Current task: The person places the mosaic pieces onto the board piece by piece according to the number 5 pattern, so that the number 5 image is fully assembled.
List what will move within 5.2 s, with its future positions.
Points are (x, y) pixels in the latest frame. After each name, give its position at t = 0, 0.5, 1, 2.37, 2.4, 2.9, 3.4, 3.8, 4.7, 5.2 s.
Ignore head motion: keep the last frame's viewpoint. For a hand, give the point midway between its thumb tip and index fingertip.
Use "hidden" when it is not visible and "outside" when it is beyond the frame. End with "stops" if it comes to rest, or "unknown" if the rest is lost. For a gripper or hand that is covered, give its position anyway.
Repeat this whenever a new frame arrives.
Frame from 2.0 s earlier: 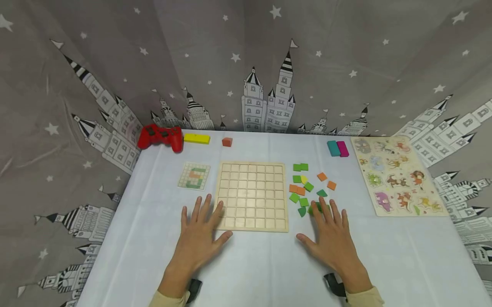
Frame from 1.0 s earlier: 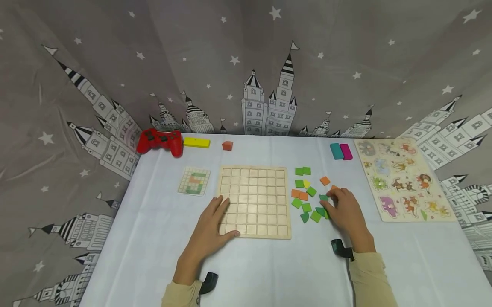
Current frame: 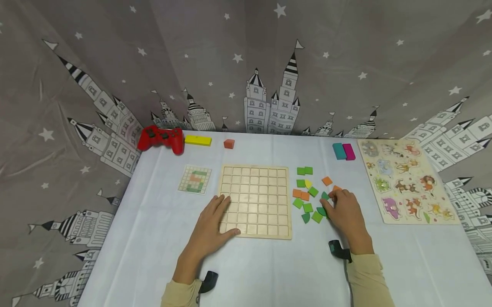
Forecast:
dark green quarter-circle tile: (325, 196) (325, 196) (324, 198) (246, 180) stops
orange square tile: (337, 188) (337, 188) (337, 188) (337, 188) (337, 188) (337, 188) (337, 188) (337, 188) (280, 182) (245, 188)
right hand: (316, 200) (315, 197) (315, 199) (237, 179) stops

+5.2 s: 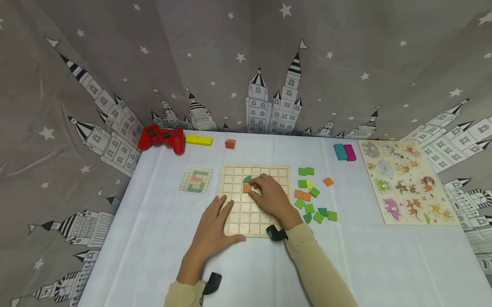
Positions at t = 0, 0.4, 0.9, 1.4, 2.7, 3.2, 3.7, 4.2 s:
orange square tile: (327, 182) (327, 182) (327, 182) hidden (257, 193) (246, 197) stops
right hand: (240, 188) (240, 188) (242, 188) (310, 181) (250, 192) (238, 197) (239, 198) (246, 195)

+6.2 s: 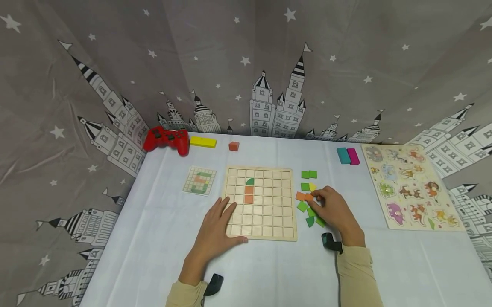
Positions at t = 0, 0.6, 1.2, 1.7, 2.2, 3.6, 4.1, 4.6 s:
orange square tile: (309, 198) (269, 198) (258, 200) stops
orange square tile: (300, 196) (300, 196) (300, 196) (300, 196) hidden (302, 195) (302, 194) (275, 198)
right hand: (300, 199) (261, 199) (250, 199) (249, 200) (269, 193) (295, 196) (294, 195) (267, 199)

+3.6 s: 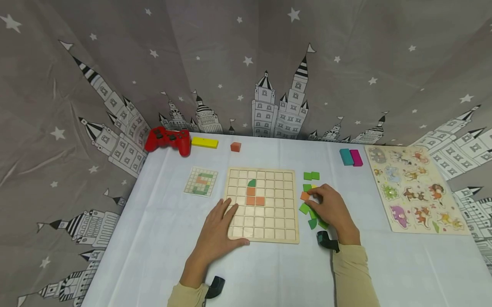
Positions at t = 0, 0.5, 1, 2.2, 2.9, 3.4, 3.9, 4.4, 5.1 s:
orange square tile: (304, 196) (304, 195) (277, 199) (269, 201) stops
light green square tile: (322, 197) (322, 197) (322, 197) (322, 197) (323, 197) (322, 197) (314, 191) (265, 183) (261, 184)
right hand: (298, 198) (296, 197) (269, 200) (262, 202) (309, 195) (315, 199) (305, 192) (258, 183) (253, 183)

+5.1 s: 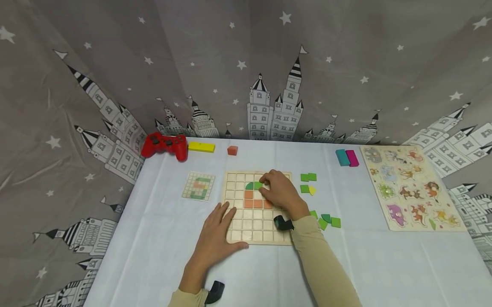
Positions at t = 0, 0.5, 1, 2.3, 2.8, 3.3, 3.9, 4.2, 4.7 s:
light green square tile: (312, 177) (312, 177) (312, 177) (282, 181) (268, 185) stops
right hand: (251, 185) (253, 182) (304, 178) (274, 181) (260, 186) (265, 183) (297, 177) stops

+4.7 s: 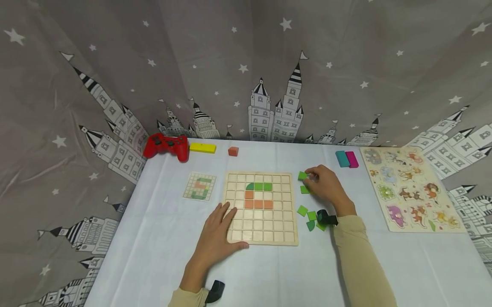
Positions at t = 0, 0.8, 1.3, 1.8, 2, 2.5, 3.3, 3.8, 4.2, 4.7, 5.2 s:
light green square tile: (303, 177) (277, 186) stops
yellow quarter-circle tile: hidden hidden hidden (315, 190) (317, 190) (317, 191) (299, 197) (278, 204) stops
right hand: (296, 177) (269, 187) (278, 185) (306, 190) (307, 192) (306, 191) (288, 198) (267, 205) (266, 205) (270, 204) (327, 219)

